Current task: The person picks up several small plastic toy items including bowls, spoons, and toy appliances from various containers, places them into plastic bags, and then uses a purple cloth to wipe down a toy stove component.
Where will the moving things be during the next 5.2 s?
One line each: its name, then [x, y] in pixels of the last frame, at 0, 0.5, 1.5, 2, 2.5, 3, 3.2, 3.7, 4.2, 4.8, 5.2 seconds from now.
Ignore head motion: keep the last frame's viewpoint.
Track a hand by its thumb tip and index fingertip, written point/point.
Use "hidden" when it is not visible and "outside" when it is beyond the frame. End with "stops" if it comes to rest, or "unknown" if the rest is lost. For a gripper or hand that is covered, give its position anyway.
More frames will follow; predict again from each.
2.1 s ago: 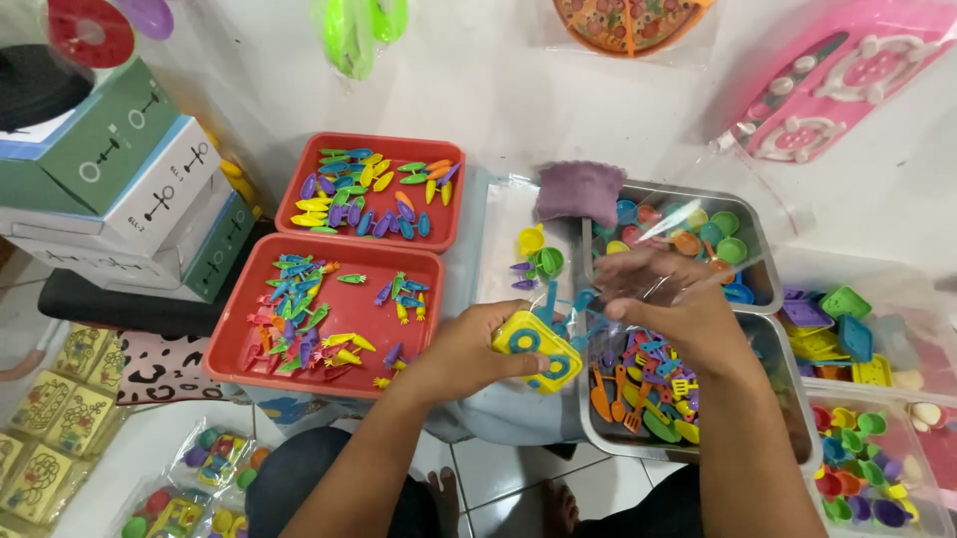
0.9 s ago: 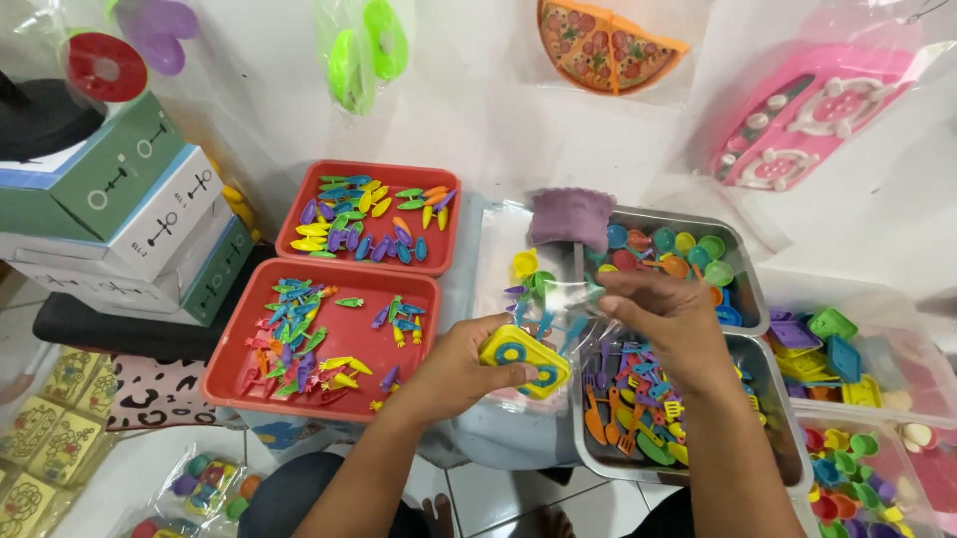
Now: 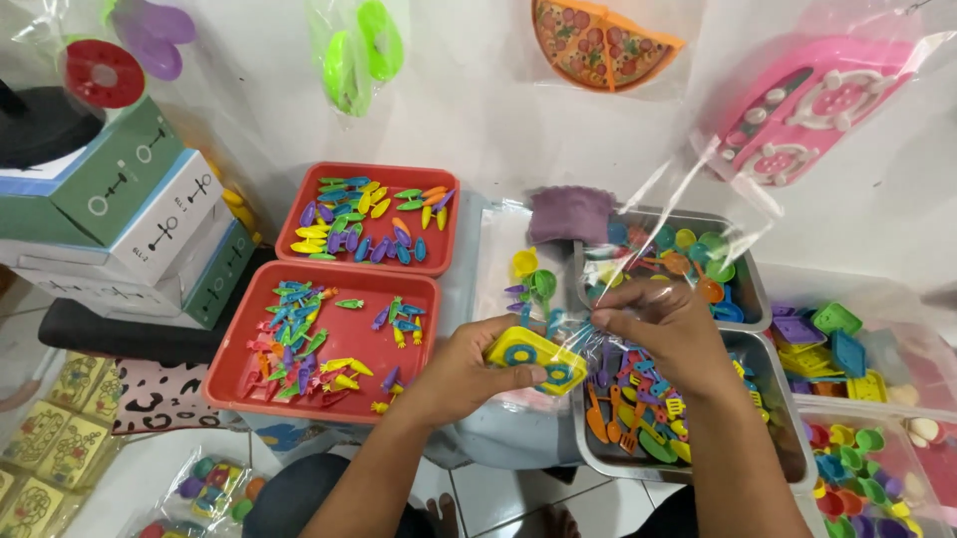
clear plastic bag: [636, 266] [615, 257] [590, 219] [476, 304] [464, 317] [469, 304] [471, 306] [487, 290] [532, 295] [550, 305] [539, 367]
yellow toy stove: [537, 360] [537, 360] [532, 338] [493, 385] [471, 378] [469, 373] [470, 373] [476, 367] [520, 361] [524, 359] [526, 461]
pair of blue toy pieces: [540, 318] [537, 319] [535, 307] [492, 358] [472, 350] [465, 342] [464, 343] hidden hidden hidden [526, 436]
pair of green toy vegetables: [531, 291] [531, 291] [531, 291] [531, 291] [531, 291] [531, 291] [535, 295] [597, 291] [560, 303] [622, 335] [618, 359]
left hand: [541, 381]/[543, 350] [542, 379]/[543, 347] [537, 361]/[532, 309] [470, 286]/[489, 270] [451, 271]/[461, 245] [459, 270]/[473, 246] [456, 267]/[471, 243] [474, 266]/[495, 246] [543, 313]/[537, 274] [535, 316]/[551, 296] [550, 344]/[564, 321]
right hand: [596, 323]/[598, 308] [603, 314]/[607, 295] [566, 344]/[571, 261] [517, 381]/[506, 343] [557, 282]/[553, 264] [545, 291]/[549, 284] [547, 288]/[552, 282] [598, 279]/[618, 282] [582, 302]/[571, 310] [631, 340]/[637, 320] [632, 368]/[633, 339]

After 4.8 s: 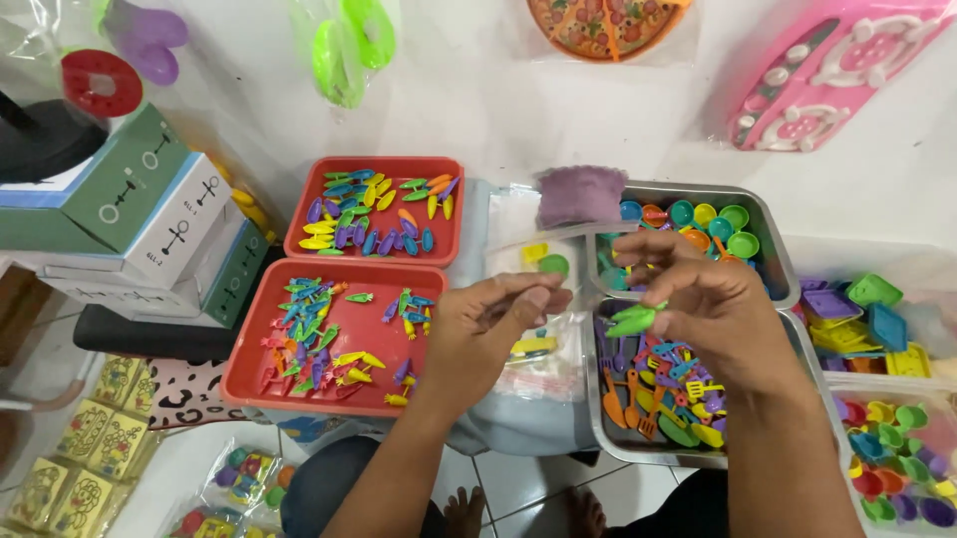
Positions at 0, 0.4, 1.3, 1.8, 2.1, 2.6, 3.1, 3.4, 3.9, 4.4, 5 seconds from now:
clear plastic bag: [556, 291] [546, 357] [527, 354] [536, 358] [538, 357] [548, 356] [562, 334] [556, 303] [577, 275] [604, 258] [611, 235]
yellow toy stove: [531, 348] [535, 454] [508, 421] [513, 421] [515, 419] [521, 424] [526, 409] [530, 403] [541, 377] [546, 371] [557, 363]
pair of blue toy pieces: hidden [535, 428] [510, 399] [518, 399] [521, 397] [528, 402] [537, 389] [539, 379] [537, 359] [535, 339] hidden
pair of green toy vegetables: [634, 320] [629, 345] [575, 272] [574, 289] [571, 303] [569, 299] [575, 286] [552, 291] [556, 289] [574, 277] [567, 325]
left hand: [541, 304]/[557, 282] [556, 333]/[571, 308] [555, 323]/[563, 302] [563, 332]/[570, 313] [562, 333]/[562, 334] [566, 322]/[577, 323] [562, 348]/[575, 330] [554, 333]/[563, 320] [554, 357]/[570, 335] [552, 368]/[570, 327] [551, 385]/[560, 337]
right hand: [644, 326]/[649, 305] [645, 355]/[645, 325] [583, 280]/[593, 260] [589, 294]/[593, 283] [582, 308]/[585, 298] [584, 320]/[596, 233] [602, 292]/[620, 217] [575, 302]/[566, 266] [590, 282]/[582, 251] [614, 261]/[603, 250] [588, 289]/[587, 275]

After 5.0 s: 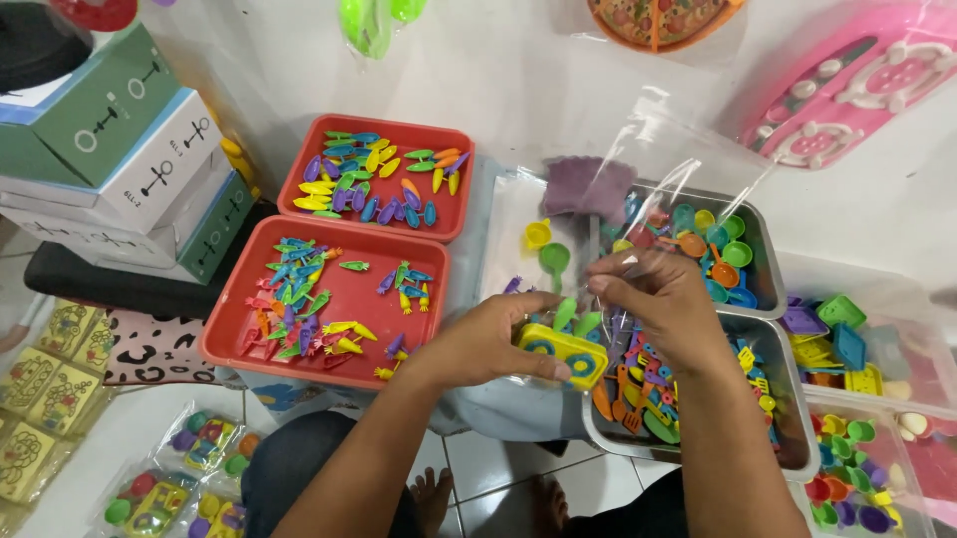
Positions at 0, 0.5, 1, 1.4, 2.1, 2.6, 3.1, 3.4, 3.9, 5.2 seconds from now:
clear plastic bag: [628, 232] [607, 224] [593, 216] [593, 232] [585, 235] [584, 206] [516, 282] [513, 271] [516, 263] [571, 277]
yellow toy stove: [561, 356] [555, 339] [549, 329] [561, 340] [561, 329] [546, 311] [506, 337] [496, 337] [492, 335] [527, 348]
pair of green toy vegetables: [576, 318] [564, 301] [559, 297] [562, 301] [553, 320] [541, 307] [491, 340] [483, 343] [479, 342] hidden
pair of purple toy vegetables: [519, 287] [519, 287] [519, 287] [519, 287] [519, 287] [519, 287] [519, 287] [519, 287] hidden [571, 272]
left hand: [554, 377]/[564, 330] [548, 349]/[552, 324] [543, 340]/[545, 317] [553, 357]/[564, 322] [557, 349]/[562, 313] [541, 332]/[549, 296] [497, 248]/[505, 235] [506, 258]/[515, 243] [507, 257]/[515, 243] [563, 308]/[569, 285]
right hand: [597, 284]/[597, 270] [582, 302]/[586, 283] [584, 292]/[578, 280] [586, 302]/[586, 281] [572, 316]/[575, 293] [571, 300]/[568, 281] [546, 316]/[555, 265] [559, 297]/[542, 271] [549, 282]/[544, 271] [644, 278]/[625, 253]

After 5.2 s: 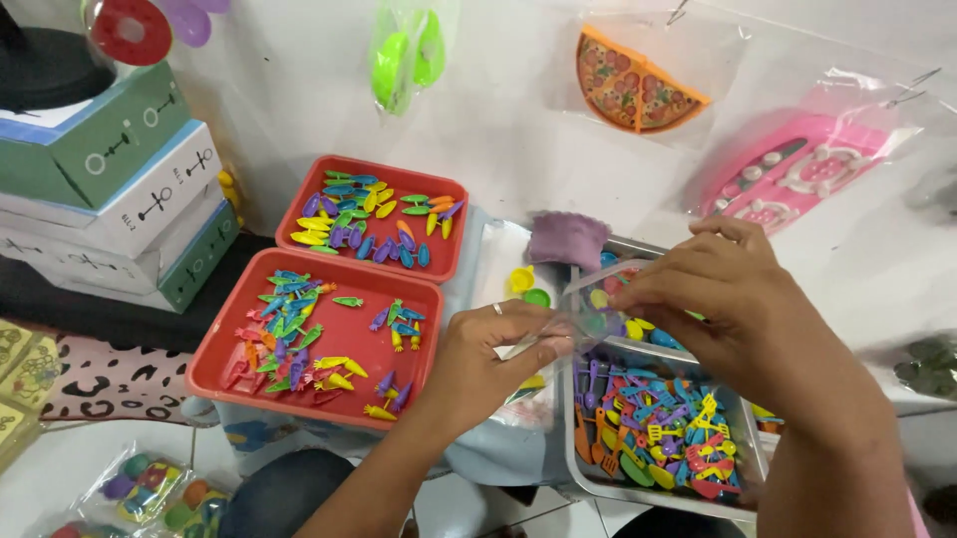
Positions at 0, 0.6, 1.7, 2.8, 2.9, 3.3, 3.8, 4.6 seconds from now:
clear plastic bag: [568, 321] [551, 303] [610, 301] [602, 303] [600, 296] [600, 275] [591, 273] [580, 259]
yellow toy stove: [526, 387] [507, 374] [542, 397] [537, 395] [534, 385] [538, 373] [540, 374] [538, 366]
pair of blue toy pieces: hidden hidden hidden [527, 366] [525, 357] [523, 345] [521, 343] [517, 340]
pair of green toy vegetables: hidden [495, 384] [524, 404] [518, 406] [515, 396] [519, 385] [522, 385] [523, 377]
pair of purple toy vegetables: [583, 320] [560, 308] [639, 293] [608, 321] [606, 318] [573, 350] [568, 344] [562, 339]
left hand: [560, 349]/[564, 329] [533, 319]/[547, 301] [545, 402]/[550, 372] [543, 401]/[549, 371] [539, 391]/[544, 362] [544, 379]/[546, 349] [544, 370]/[543, 344] [542, 364]/[539, 339]
right hand: [635, 325]/[619, 303] [583, 334]/[619, 227] [638, 304]/[633, 288] [626, 297]/[617, 289] [623, 301]/[611, 284] [579, 342]/[572, 312] [577, 325]/[567, 316] [569, 338]/[566, 333]

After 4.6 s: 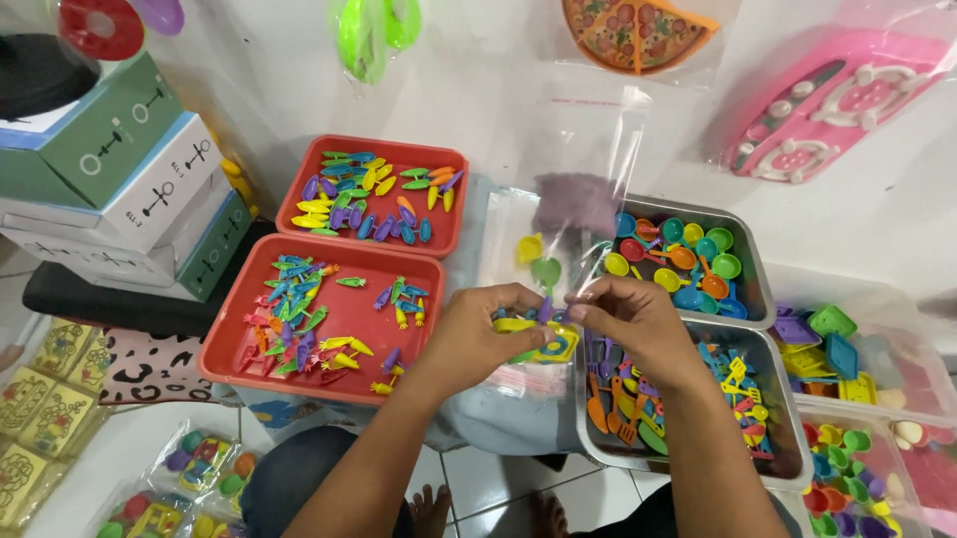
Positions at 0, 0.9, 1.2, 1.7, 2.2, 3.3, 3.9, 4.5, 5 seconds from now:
clear plastic bag: [580, 224] [583, 232] [584, 233] [608, 226] [618, 201] [637, 247] [595, 209] [549, 261] [509, 281]
yellow toy stove: [538, 341] [546, 351] [546, 348] [548, 337] [551, 325] [543, 325] [545, 313] [525, 358] [496, 350]
pair of blue toy pieces: [517, 314] [522, 318] hidden hidden hidden hidden hidden hidden [500, 326]
pair of green toy vegetables: [523, 353] [522, 344] [522, 341] [521, 332] [534, 327] [531, 328] [532, 321] [517, 364] [482, 356]
pair of purple toy vegetables: [553, 312] [563, 322] [562, 329] [562, 319] [572, 312] [566, 328] [566, 325] [551, 350] [514, 345]
left hand: [542, 338]/[540, 312] [545, 367]/[552, 305] [539, 365]/[552, 305] [545, 356]/[551, 294] [536, 352]/[544, 301] [533, 353]/[541, 304] [533, 342]/[538, 296] [538, 344]/[523, 283] [500, 270]/[514, 248]
right hand: [573, 309]/[570, 304] [584, 306]/[577, 299] [588, 306]/[582, 298] [582, 312]/[586, 289] [597, 297]/[594, 274] [584, 313]/[578, 312] [584, 315]/[585, 264] [562, 329]/[545, 314] [537, 335]/[533, 288]

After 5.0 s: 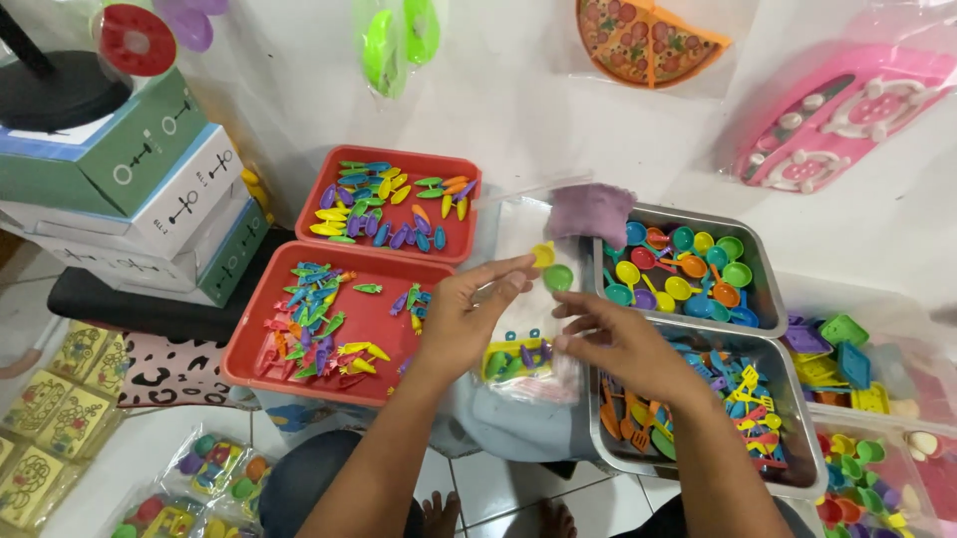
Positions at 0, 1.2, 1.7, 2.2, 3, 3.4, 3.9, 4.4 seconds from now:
clear plastic bag: [531, 291] [538, 287] [564, 306] [574, 319] [578, 323] [542, 312] [539, 312] [634, 271]
yellow toy stove: [517, 359] [528, 354] [564, 360] [548, 371] [549, 372] [521, 379] [512, 367] [583, 357]
pair of green toy vegetables: [504, 365] [513, 363] [523, 373] [534, 383] [516, 388] [506, 391] [497, 383] hidden
pair of purple toy vegetables: [535, 354] [538, 358] hidden hidden hidden hidden [531, 373] [535, 353]
yellow toy pot: [541, 256] [672, 236] [648, 259] [614, 281] [590, 298] [550, 289] [525, 335] [573, 343]
left hand: [522, 280]/[535, 259] [540, 282]/[552, 258] [582, 310]/[590, 301] [580, 323]/[581, 306] [594, 330]/[596, 282] [559, 292]/[571, 258] [510, 261]/[545, 250] [572, 374]/[579, 320]
right hand: [557, 345]/[552, 298] [700, 250]/[712, 227] [671, 286]/[700, 262] [638, 303]/[651, 275] [610, 320]/[609, 303] [587, 297]/[584, 284] [578, 285]/[571, 277] [671, 241]/[682, 257]

